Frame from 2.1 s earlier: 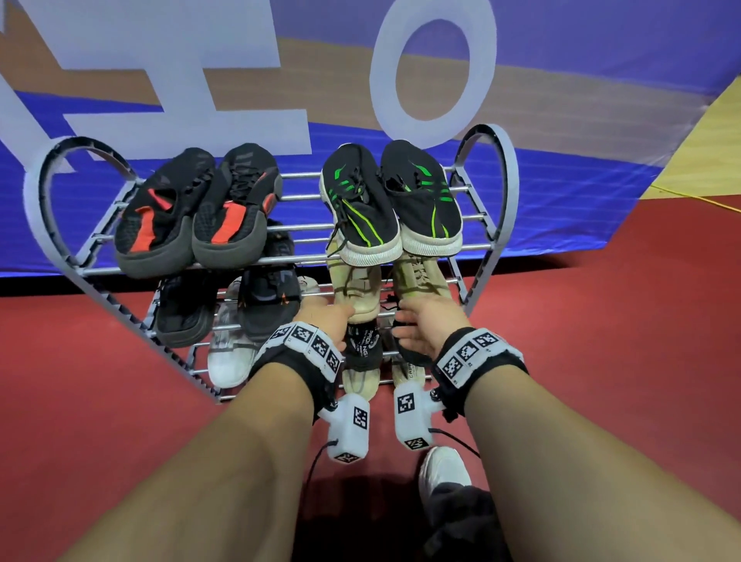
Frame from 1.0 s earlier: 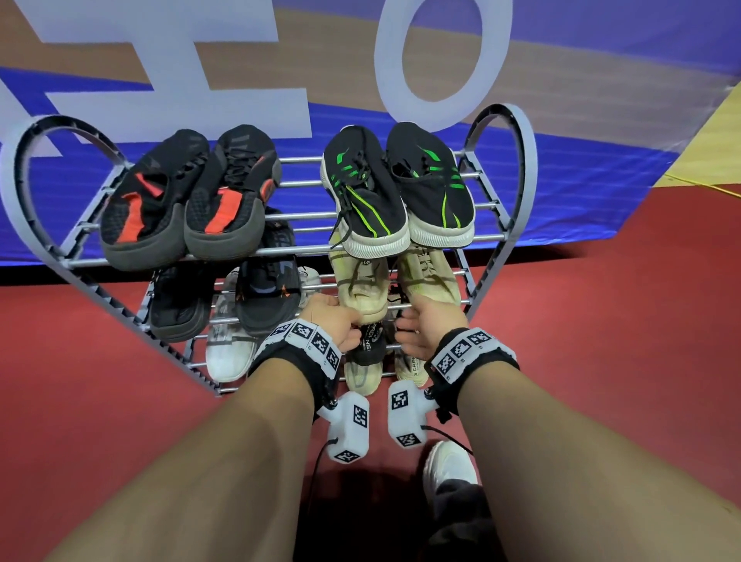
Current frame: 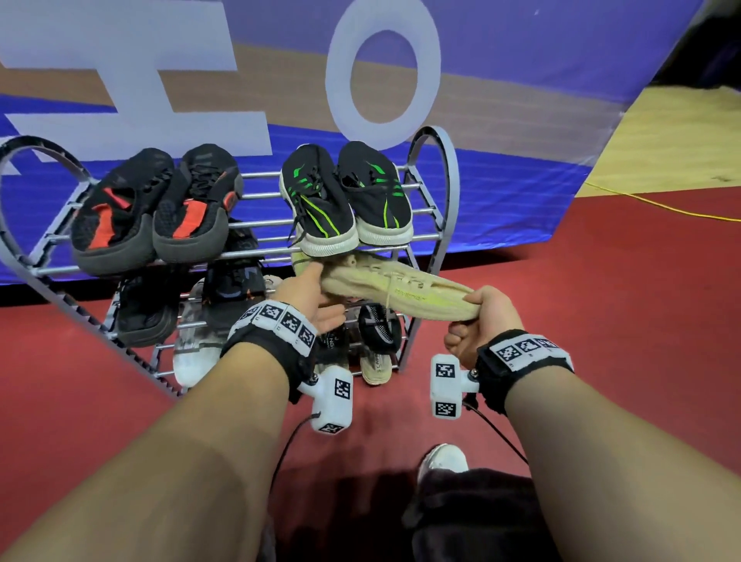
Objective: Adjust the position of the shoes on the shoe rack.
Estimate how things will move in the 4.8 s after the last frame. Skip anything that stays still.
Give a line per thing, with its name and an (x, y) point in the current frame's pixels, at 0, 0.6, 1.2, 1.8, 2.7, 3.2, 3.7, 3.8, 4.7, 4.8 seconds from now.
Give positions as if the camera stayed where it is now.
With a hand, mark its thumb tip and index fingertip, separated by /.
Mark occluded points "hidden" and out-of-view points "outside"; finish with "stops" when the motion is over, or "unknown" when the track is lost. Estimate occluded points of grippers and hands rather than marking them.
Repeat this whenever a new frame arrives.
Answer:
beige sneaker: (394, 287) (372, 308) (358, 295) (375, 272) stops
beige sneaker: (308, 260) (308, 260) (308, 260) (319, 273) (328, 276) (330, 276) (328, 271) stops
left hand: (324, 265)/(328, 280) (313, 301)/(317, 306) (332, 309)/(337, 307) (341, 296)/(303, 281) (350, 309)/(313, 285) (352, 305)/(314, 285) (293, 310)/(275, 306) (255, 322)/(240, 333) (174, 320)/(175, 315) (176, 323)/(177, 316)
right hand: (462, 305)/(464, 305) (435, 288)/(426, 291) (400, 281)/(397, 292) (387, 269)/(383, 269) (359, 300)/(387, 281) (361, 298)/(390, 278) (359, 299)/(375, 284) (339, 309)/(348, 297) (232, 320)/(232, 324) (232, 316)/(231, 316)

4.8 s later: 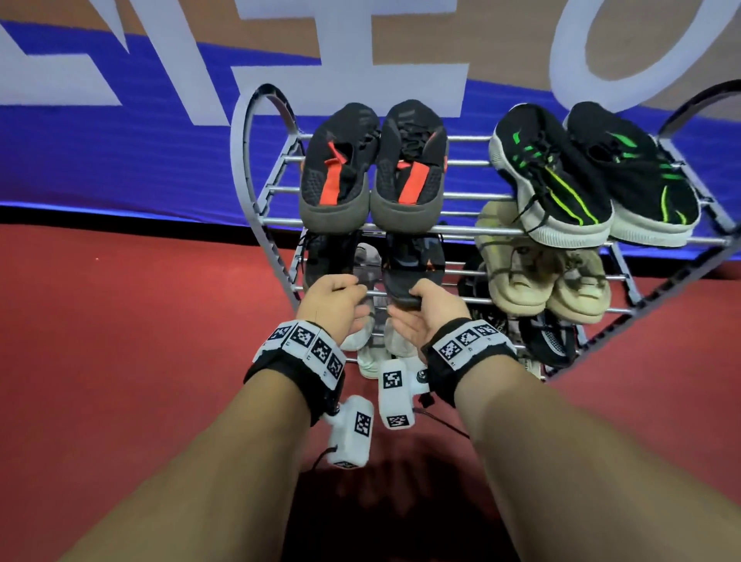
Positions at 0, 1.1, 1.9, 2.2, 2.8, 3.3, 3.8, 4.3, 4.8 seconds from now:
black sneaker with gray and orange markings: (413, 267) (411, 279) (290, 304) (283, 298) (327, 267) (348, 267) (351, 260) stops
black sneaker with gray and orange markings: (330, 257) (330, 257) (323, 232) (320, 222) (417, 255) (418, 268) (419, 261) (408, 264) (402, 263)
left hand: (363, 291)/(363, 284) (334, 241)/(336, 259) (235, 364)/(251, 349) (250, 350)/(261, 337) (333, 285)/(340, 288) (360, 309)/(327, 285) (365, 286)/(327, 269) (369, 292)/(332, 270) (362, 288)/(331, 265)
right hand: (409, 292)/(404, 291) (499, 312)/(476, 305) (348, 289)/(345, 299) (318, 282)/(313, 295) (410, 271)/(401, 276) (406, 280)/(445, 281) (392, 286)/(440, 279) (378, 297)/(431, 264) (380, 293)/(421, 260)

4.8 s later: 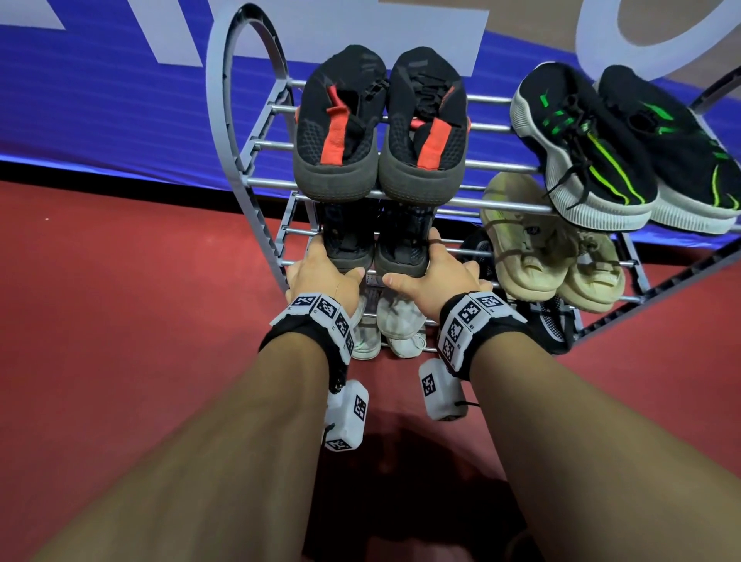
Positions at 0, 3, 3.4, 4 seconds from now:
white sneaker: hidden (440, 386) (408, 397) (347, 333)
left hand: (359, 266)/(324, 239) (336, 337)/(328, 336) (328, 383)/(331, 377) (343, 377)/(345, 360)
right hand: (381, 272)/(425, 237) (534, 371)/(503, 369) (466, 385)/(465, 385) (369, 344)/(368, 356)

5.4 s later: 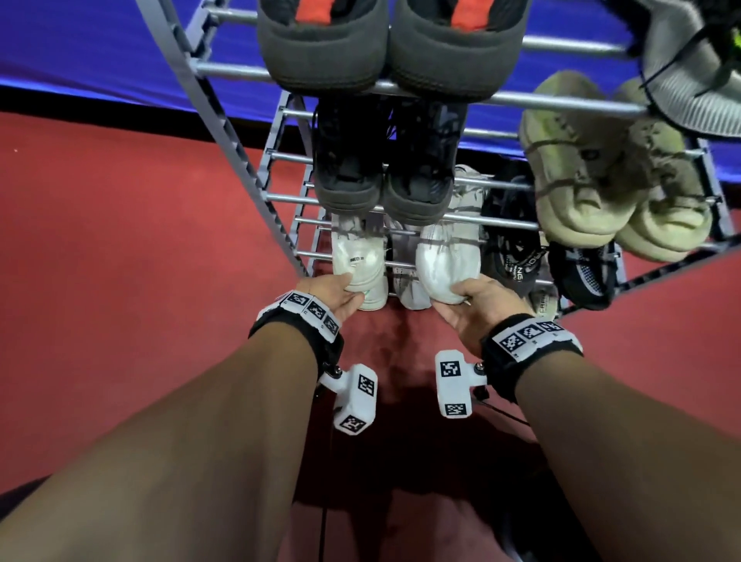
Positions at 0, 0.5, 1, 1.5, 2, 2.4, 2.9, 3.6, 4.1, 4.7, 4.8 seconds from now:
white sneaker: (449, 246) (449, 250) (453, 254) (497, 283) (514, 379) (491, 391) (446, 363) (430, 271) (414, 254) (406, 248) (406, 248)
left hand: (351, 277)/(353, 282) (347, 257)/(347, 264) (350, 263)/(352, 264) (367, 269)/(364, 269) (441, 363)/(408, 337) (451, 391)/(431, 453) (407, 420)/(404, 401) (421, 281)/(409, 283) (357, 281)/(346, 240) (360, 280)/(338, 246) (362, 282)/(336, 247)
right hand: (447, 292)/(450, 275) (445, 297)/(450, 273) (455, 306)/(456, 282) (562, 306)/(550, 278) (641, 288)/(618, 304) (619, 259)/(589, 306) (518, 282)/(517, 304) (436, 308)/(440, 305) (411, 266)/(425, 253) (416, 271)/(415, 252) (415, 269)/(414, 251)

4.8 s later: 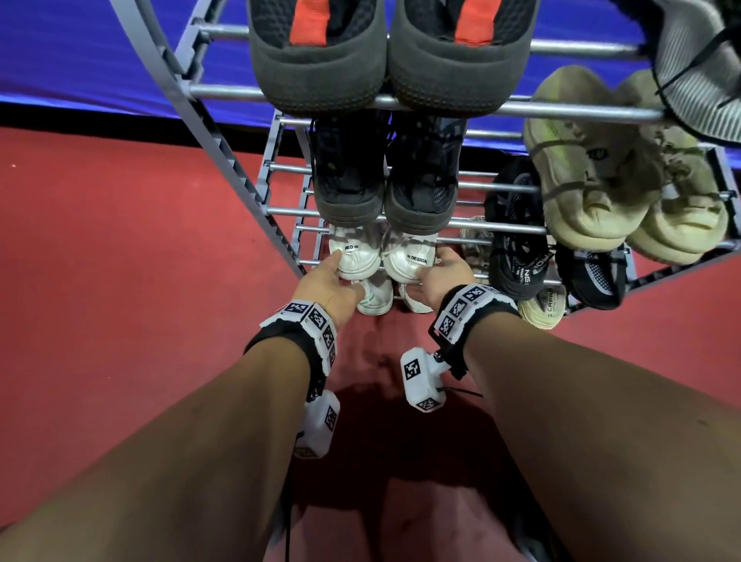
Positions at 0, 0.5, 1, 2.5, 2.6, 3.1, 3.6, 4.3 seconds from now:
white sneaker: (410, 254) (413, 255) (468, 218) stops
black sneaker with white mesh pattern: (593, 276) (593, 276) (593, 276) (631, 277) (646, 288) outside outside outside
left hand: (367, 291)/(338, 254) (364, 297)/(337, 255) (385, 291)/(386, 277) (544, 320)/(521, 293) (559, 326)/(541, 312) (702, 353)/(688, 367) outside/(642, 356) outside
right hand: (419, 274)/(419, 257) (420, 278)/(418, 260) (444, 293)/(441, 285) (636, 303)/(628, 299) (661, 311)/(651, 306) outside outside outside

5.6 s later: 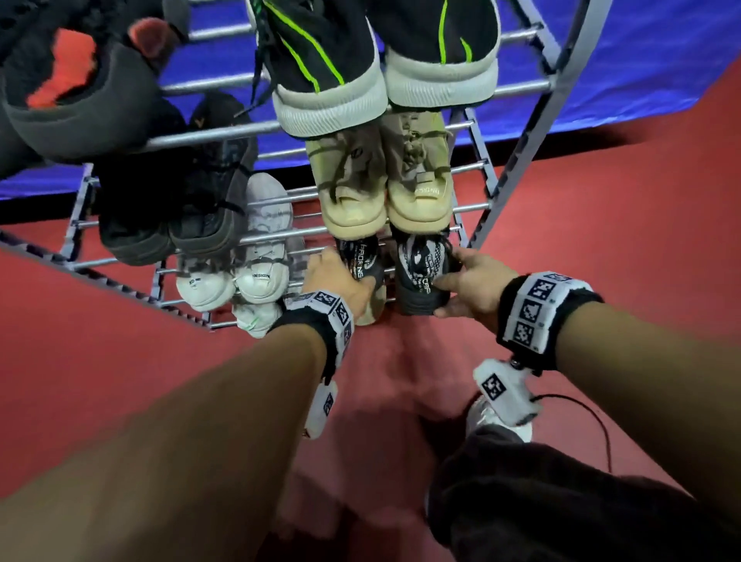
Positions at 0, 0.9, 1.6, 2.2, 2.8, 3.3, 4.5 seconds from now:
left hand: (372, 278)/(337, 261) (380, 287)/(347, 262) (382, 283)/(349, 262) (372, 289)/(343, 258) (348, 314)/(353, 314) (363, 293)/(363, 293) (370, 323)/(363, 308)
right hand: (434, 286)/(433, 264) (402, 270)/(434, 241) (405, 270)/(438, 239) (420, 252)/(445, 227) (435, 298)/(435, 301) (424, 303)/(411, 296) (429, 313)/(429, 313)

